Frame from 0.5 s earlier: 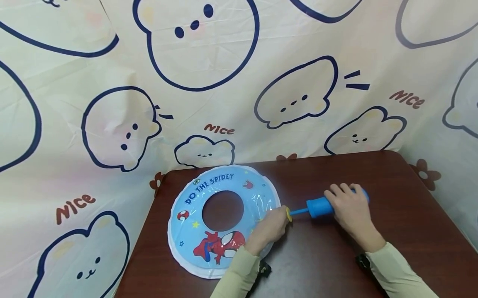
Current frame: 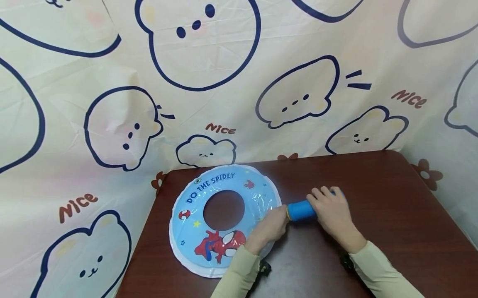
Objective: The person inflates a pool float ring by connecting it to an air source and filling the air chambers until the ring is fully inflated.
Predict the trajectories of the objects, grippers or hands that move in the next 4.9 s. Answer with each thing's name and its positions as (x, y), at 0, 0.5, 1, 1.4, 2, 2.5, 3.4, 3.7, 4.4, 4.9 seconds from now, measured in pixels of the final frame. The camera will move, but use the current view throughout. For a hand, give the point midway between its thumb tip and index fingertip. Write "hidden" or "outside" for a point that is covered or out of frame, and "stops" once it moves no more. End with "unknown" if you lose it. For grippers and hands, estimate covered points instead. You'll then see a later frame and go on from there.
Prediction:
blue hand air pump: (308, 209) (332, 199) (311, 207) (318, 207) (318, 208) (315, 206) (311, 209) (312, 207) (332, 201) (312, 207)
right hand: (312, 199) (339, 193) (310, 195) (323, 200) (320, 197) (318, 198) (311, 198) (314, 198) (339, 196) (312, 201)

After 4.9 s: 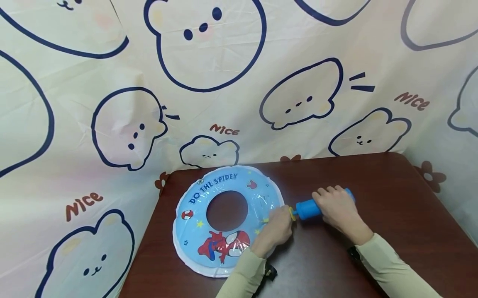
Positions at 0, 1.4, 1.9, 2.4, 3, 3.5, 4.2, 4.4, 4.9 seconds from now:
blue hand air pump: (315, 208) (313, 211) (334, 204) (328, 205) (310, 209) (342, 201) (323, 207) (316, 209) (325, 206)
right hand: (315, 202) (315, 206) (340, 199) (333, 199) (311, 203) (351, 197) (325, 202) (317, 202) (332, 201)

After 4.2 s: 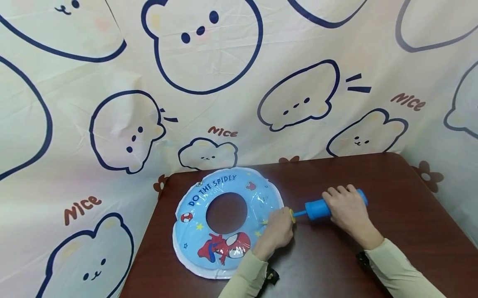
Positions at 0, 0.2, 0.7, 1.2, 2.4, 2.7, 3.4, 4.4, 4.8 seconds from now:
blue hand air pump: (322, 208) (315, 210) (324, 207) (345, 197) (321, 204) (341, 197) (318, 205) (341, 201) (324, 209)
right hand: (324, 202) (316, 203) (330, 201) (353, 193) (325, 197) (348, 191) (319, 194) (349, 195) (326, 204)

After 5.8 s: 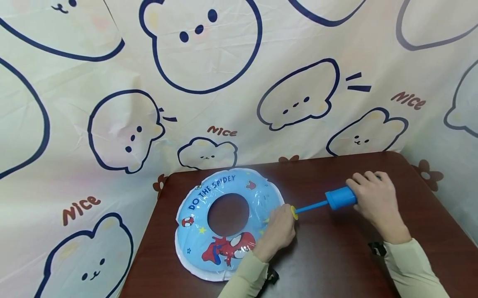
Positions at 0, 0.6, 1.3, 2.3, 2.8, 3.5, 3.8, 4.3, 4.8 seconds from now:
blue hand air pump: (339, 199) (314, 203) (339, 195) (311, 202) (314, 201) (327, 197) (316, 201) (315, 202) (333, 195)
left hand: (289, 218) (289, 216) (287, 218) (289, 212) (292, 208) (287, 215) stops
right hand: (345, 193) (312, 197) (344, 189) (309, 193) (314, 192) (331, 191) (316, 193) (317, 196) (335, 189)

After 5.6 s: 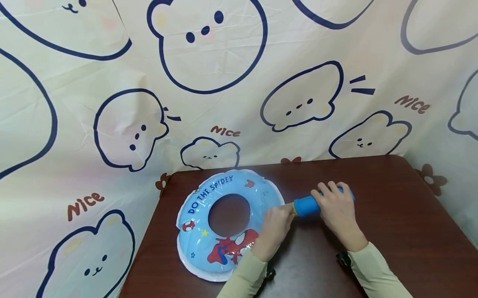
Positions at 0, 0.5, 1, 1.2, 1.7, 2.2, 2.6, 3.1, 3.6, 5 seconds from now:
blue hand air pump: (314, 203) (338, 195) (317, 201) (313, 203) (336, 195) (323, 201) (312, 205) (336, 197) (318, 203) (320, 203)
right hand: (313, 196) (342, 189) (315, 194) (312, 196) (341, 190) (322, 195) (311, 198) (340, 191) (319, 195) (319, 197)

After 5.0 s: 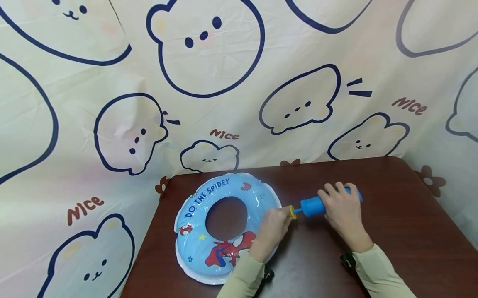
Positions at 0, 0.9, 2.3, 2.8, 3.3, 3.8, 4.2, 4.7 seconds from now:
blue hand air pump: (319, 204) (339, 198) (331, 198) (332, 197) (315, 204) (319, 202) (340, 196) (324, 200)
right hand: (318, 199) (346, 190) (337, 191) (337, 191) (315, 197) (321, 198) (347, 189) (325, 196)

